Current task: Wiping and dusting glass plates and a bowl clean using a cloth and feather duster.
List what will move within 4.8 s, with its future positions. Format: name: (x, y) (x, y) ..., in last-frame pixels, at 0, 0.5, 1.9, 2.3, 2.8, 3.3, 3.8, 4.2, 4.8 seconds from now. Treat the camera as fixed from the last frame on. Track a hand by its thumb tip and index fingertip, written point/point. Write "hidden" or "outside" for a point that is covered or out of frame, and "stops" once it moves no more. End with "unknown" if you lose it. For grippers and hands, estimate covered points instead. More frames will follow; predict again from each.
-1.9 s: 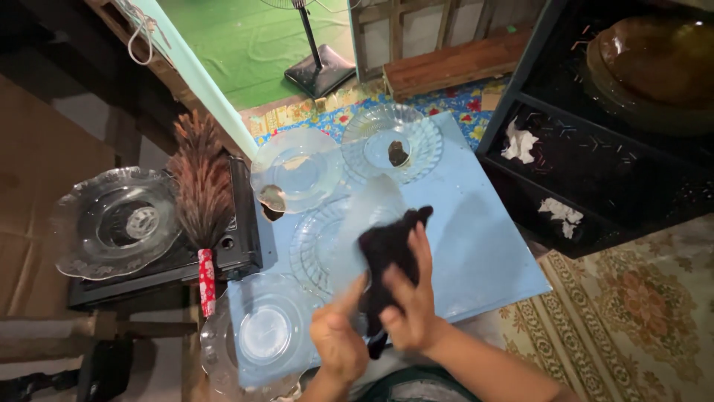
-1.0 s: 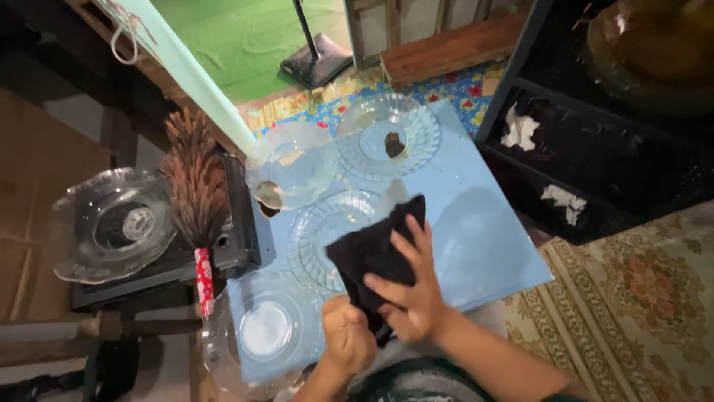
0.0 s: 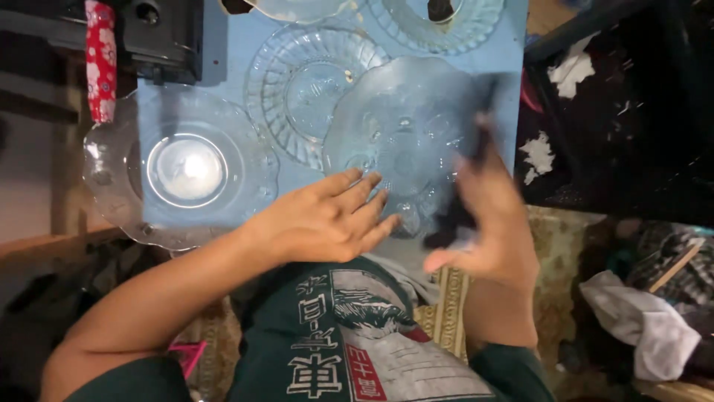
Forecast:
frosted scalloped glass plate: (404, 145) (411, 149) (392, 158) (392, 167) (402, 160) (374, 163) (386, 160) (405, 143) (499, 182)
black cloth: (469, 179) (400, 163) (421, 157) (422, 169) (414, 186) (386, 120) (412, 129) (373, 105) (439, 251)
left hand: (359, 226)/(390, 206) (323, 221)/(323, 212) (434, 216)/(475, 163) (430, 224)/(470, 171) (415, 235)/(456, 196) (411, 192)/(445, 143) (421, 188)/(465, 141) (400, 168)/(430, 115) (395, 282)/(448, 256)
right hand: (424, 253)/(440, 154) (485, 184)/(460, 132) (496, 170)/(461, 132) (497, 171)/(466, 135) (507, 174)/(480, 135) (469, 169)/(448, 131) (494, 160)/(461, 124) (512, 161)/(480, 123) (577, 198)/(569, 104)

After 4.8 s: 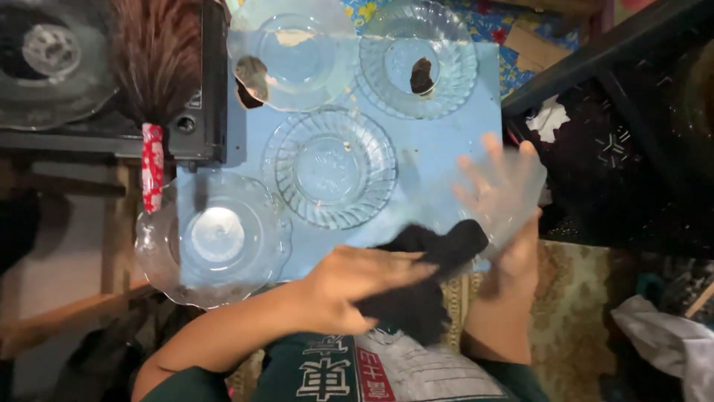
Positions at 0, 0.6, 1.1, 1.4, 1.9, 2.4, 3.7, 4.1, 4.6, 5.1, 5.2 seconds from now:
frosted scalloped glass plate: (463, 212) (421, 194) (412, 193) (403, 196) (412, 195) (405, 195) (408, 196) (412, 193) (411, 206) (417, 199) (412, 195)
black cloth: (418, 274) (386, 215) (407, 209) (406, 208) (423, 203) (397, 171) (416, 190) (433, 198) (435, 221) (433, 189) (425, 180)
left hand: (386, 304)/(424, 276) (399, 295)/(424, 228) (428, 250)/(442, 207) (431, 245)/(442, 202) (438, 250)/(460, 212) (428, 222)/(447, 181) (436, 235)/(462, 199) (446, 258)/(468, 213) (442, 262)/(470, 229) (437, 234)/(466, 199) (439, 223)/(464, 183)
right hand: (530, 220)/(516, 144) (499, 219)/(472, 194) (474, 216)/(452, 194) (467, 216)/(443, 195) (488, 217)/(457, 194) (485, 219)/(446, 203) (502, 221)/(448, 194) (500, 219)/(442, 191) (495, 225)/(446, 200) (503, 223)/(448, 200) (496, 218)/(448, 201)

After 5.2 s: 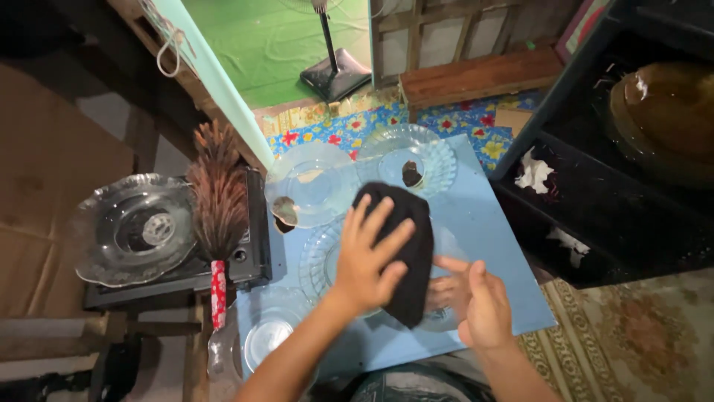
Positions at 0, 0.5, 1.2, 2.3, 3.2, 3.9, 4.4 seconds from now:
frosted scalloped glass plate: (407, 266) (412, 268) (408, 265) (407, 271) (411, 265) (379, 268) (391, 249)
black cloth: (394, 249) (415, 268) (389, 248) (386, 253) (409, 265) (322, 281) (351, 262)
left hand: (419, 280)/(423, 242) (432, 293)/(437, 256) (412, 267)/(415, 229) (400, 270)/(405, 235) (436, 310)/(442, 276) (335, 273)/(325, 241) (393, 281)/(382, 251)
right hand: (482, 264)/(440, 262) (486, 263)/(444, 254) (476, 268)/(442, 265) (475, 270)/(441, 271) (488, 272)/(449, 261) (425, 310)/(409, 315) (425, 297)/(416, 294)

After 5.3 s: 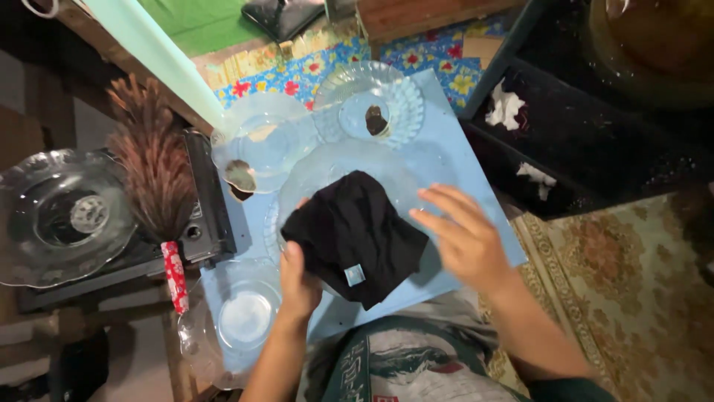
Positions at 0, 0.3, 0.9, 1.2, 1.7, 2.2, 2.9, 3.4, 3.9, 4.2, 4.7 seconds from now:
frosted scalloped glass plate: (351, 218) (392, 236) (373, 216) (378, 222) (374, 227) (331, 217) (314, 211) (424, 218) (489, 184) (451, 176) (433, 178)
black cloth: (355, 238) (375, 225) (381, 200) (369, 211) (373, 196) (366, 208) (441, 212) (435, 224) (453, 225) (440, 312) (327, 327)
left hand: (292, 242)/(313, 203) (334, 259)/(342, 215) (319, 254)/(313, 203) (338, 256)/(330, 201) (337, 250)/(327, 201) (319, 247)/(303, 203) (252, 246)/(259, 210) (346, 225)/(377, 198) (438, 269)/(440, 250) (412, 321)/(420, 308) (290, 322)/(306, 316)
right hand: (434, 230)/(410, 214) (355, 267)/(346, 219) (358, 237)/(356, 189) (360, 246)/(352, 200) (360, 218)/(354, 174) (354, 235)/(346, 195) (429, 217)/(433, 201) (492, 234)/(478, 215) (546, 216)/(540, 197) (497, 200)/(491, 186) (479, 200)/(473, 188)

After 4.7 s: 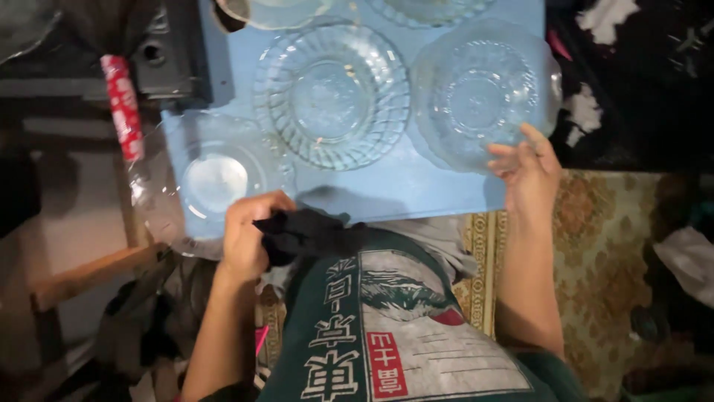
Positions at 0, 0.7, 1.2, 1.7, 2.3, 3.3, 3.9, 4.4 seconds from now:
frosted scalloped glass plate: (485, 97) (484, 92) (483, 117) stops
black cloth: (309, 234) (333, 216) (367, 183) (343, 114) (343, 114) (343, 114) (343, 114) (350, 119)
amber glass bowl: hidden hidden hidden hidden outside outside (260, 173) (158, 164)
left hand: (269, 219)/(289, 217) (336, 195)/(326, 152) (322, 158)/(332, 171) (340, 116)/(317, 65) (464, 205)/(491, 176) (415, 195)/(439, 147) (213, 230)/(235, 205) (119, 208)/(156, 174)
right hand: (524, 143)/(522, 126) (526, 135)/(521, 122) (453, 201)/(445, 140) (418, 139)/(434, 104) outside outside (371, 122)/(380, 72) (366, 108)/(376, 73)

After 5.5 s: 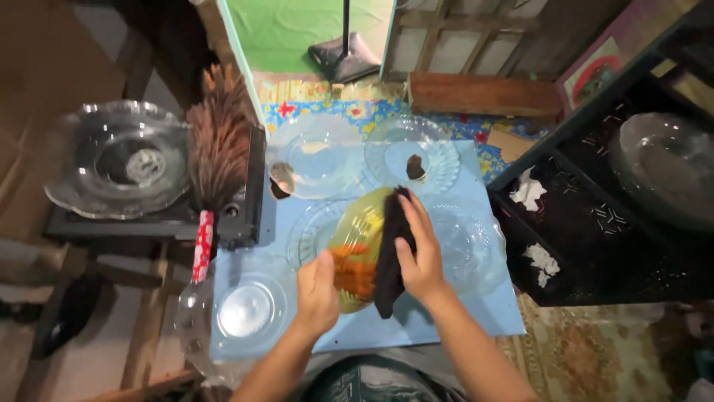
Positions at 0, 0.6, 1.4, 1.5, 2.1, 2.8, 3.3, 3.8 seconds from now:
black cloth: (393, 251) (401, 262) (426, 260) (418, 263) (424, 233) (428, 240) (443, 283) (451, 241)
amber glass bowl: (364, 248) (400, 234) (409, 249) (410, 245) (412, 246) (418, 241) (409, 243) (383, 246)
left hand: (327, 253)/(362, 255) (366, 273)/(387, 267) (385, 281)/(406, 270) (386, 280)/(402, 277) (393, 275)/(402, 289) (444, 309)/(439, 272) (386, 291)/(358, 233) (340, 259)/(344, 217)
right hand: (386, 251)/(388, 211) (398, 279)/(407, 232) (440, 270)/(443, 212) (413, 289)/(430, 233) (409, 276)/(419, 231) (465, 243)/(438, 220) (455, 256)/(442, 236) (414, 257)/(440, 231)

